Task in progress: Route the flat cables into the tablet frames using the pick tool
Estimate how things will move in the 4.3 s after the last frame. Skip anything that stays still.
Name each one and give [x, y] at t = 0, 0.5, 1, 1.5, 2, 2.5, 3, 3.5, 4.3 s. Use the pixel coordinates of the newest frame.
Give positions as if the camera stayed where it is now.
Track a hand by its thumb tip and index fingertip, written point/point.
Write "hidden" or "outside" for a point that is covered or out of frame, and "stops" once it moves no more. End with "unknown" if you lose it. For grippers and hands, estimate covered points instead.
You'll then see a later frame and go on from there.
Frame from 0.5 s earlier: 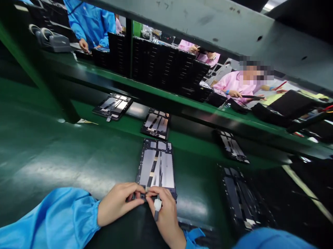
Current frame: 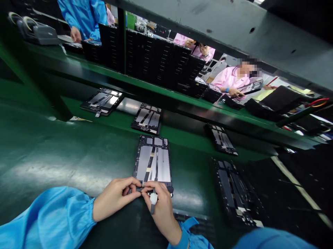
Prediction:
black pick tool with white wrap: [153, 201] [153, 200] [149, 199] [148, 200] [163, 202] [160, 202] [167, 202] [163, 206] [156, 214]
left hand: [139, 192]/[144, 192] [136, 191]/[139, 194] [130, 195]/[137, 195] [127, 198]/[137, 194] [125, 196]/[139, 193] [125, 195]/[139, 193] [123, 198]/[137, 195] [122, 202]/[134, 199] [119, 245]/outside
right hand: [145, 192]/[143, 188] [145, 193]/[142, 187] [148, 195]/[142, 183] [149, 196]/[141, 185] [152, 192]/[146, 186] [149, 196]/[146, 196] [156, 195]/[151, 195] [149, 202]/[147, 201] [146, 209]/[150, 215]

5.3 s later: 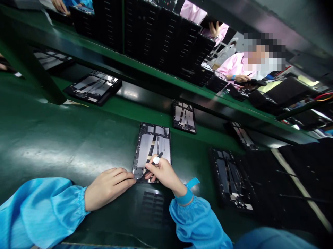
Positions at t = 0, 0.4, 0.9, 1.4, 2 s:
black pick tool with white wrap: [152, 165] [153, 165] [163, 170] [163, 169] [171, 163]
right hand: [141, 165]/[148, 166] [141, 164]/[148, 166] [155, 168]/[157, 171] [154, 167]/[158, 171] [167, 158]/[168, 165]

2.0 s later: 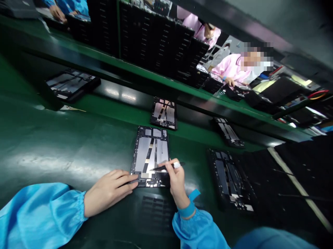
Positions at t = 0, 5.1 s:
black pick tool with white wrap: [169, 167] [149, 190]
left hand: [131, 188]/[137, 185] [127, 194]/[139, 187]
right hand: [164, 162]/[166, 168] [150, 191]/[139, 178]

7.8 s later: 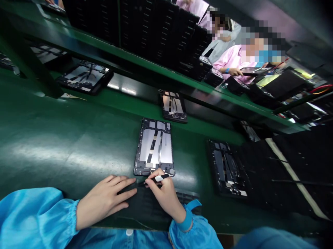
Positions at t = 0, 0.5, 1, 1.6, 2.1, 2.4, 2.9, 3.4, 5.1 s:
black pick tool with white wrap: [155, 179] [151, 182] [165, 174] [154, 157] [155, 157] [155, 158] [165, 164] [165, 163] hidden
left hand: [130, 201]/[137, 191] [126, 214]/[134, 202] [128, 206]/[135, 197] [131, 176]/[138, 175] [131, 176]/[138, 174] [127, 175]/[140, 174] [127, 174]/[141, 174] [128, 174]/[143, 172] unknown
right hand: [146, 179]/[148, 181] [142, 183]/[144, 186] [157, 169]/[158, 175] [144, 156]/[150, 159] [144, 156]/[150, 160] [145, 157]/[150, 160] [158, 162]/[159, 166] [157, 161]/[160, 165] unknown

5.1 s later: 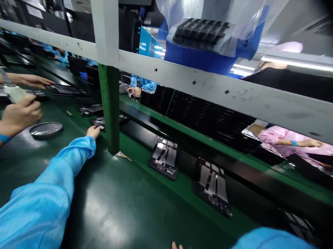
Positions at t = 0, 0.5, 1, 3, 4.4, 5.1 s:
open tablet frame with flat cables: hidden hidden [77, 134] [99, 190] stops
open tablet frame with flat cables: [164, 157] [164, 157] [164, 157] [160, 196] outside outside

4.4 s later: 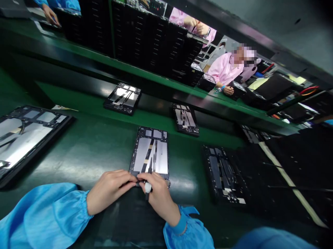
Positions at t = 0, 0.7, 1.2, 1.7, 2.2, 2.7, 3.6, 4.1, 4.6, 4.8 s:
black pick tool with white wrap: [147, 190] [145, 188] [151, 193] [156, 192] [165, 189] [154, 195] [156, 189] [149, 166] stops
left hand: [135, 183]/[136, 184] [120, 187]/[133, 183] [121, 187]/[135, 184] [122, 187]/[136, 183] [119, 188]/[135, 185] [120, 189]/[132, 185] [111, 211]/[126, 215] [123, 190]/[132, 186] stops
right hand: [142, 183]/[135, 179] [145, 184]/[136, 172] [144, 184]/[139, 176] [146, 188]/[145, 188] [154, 183]/[152, 184] [145, 192]/[142, 190] [146, 186]/[149, 191] [137, 168]/[144, 169] stops

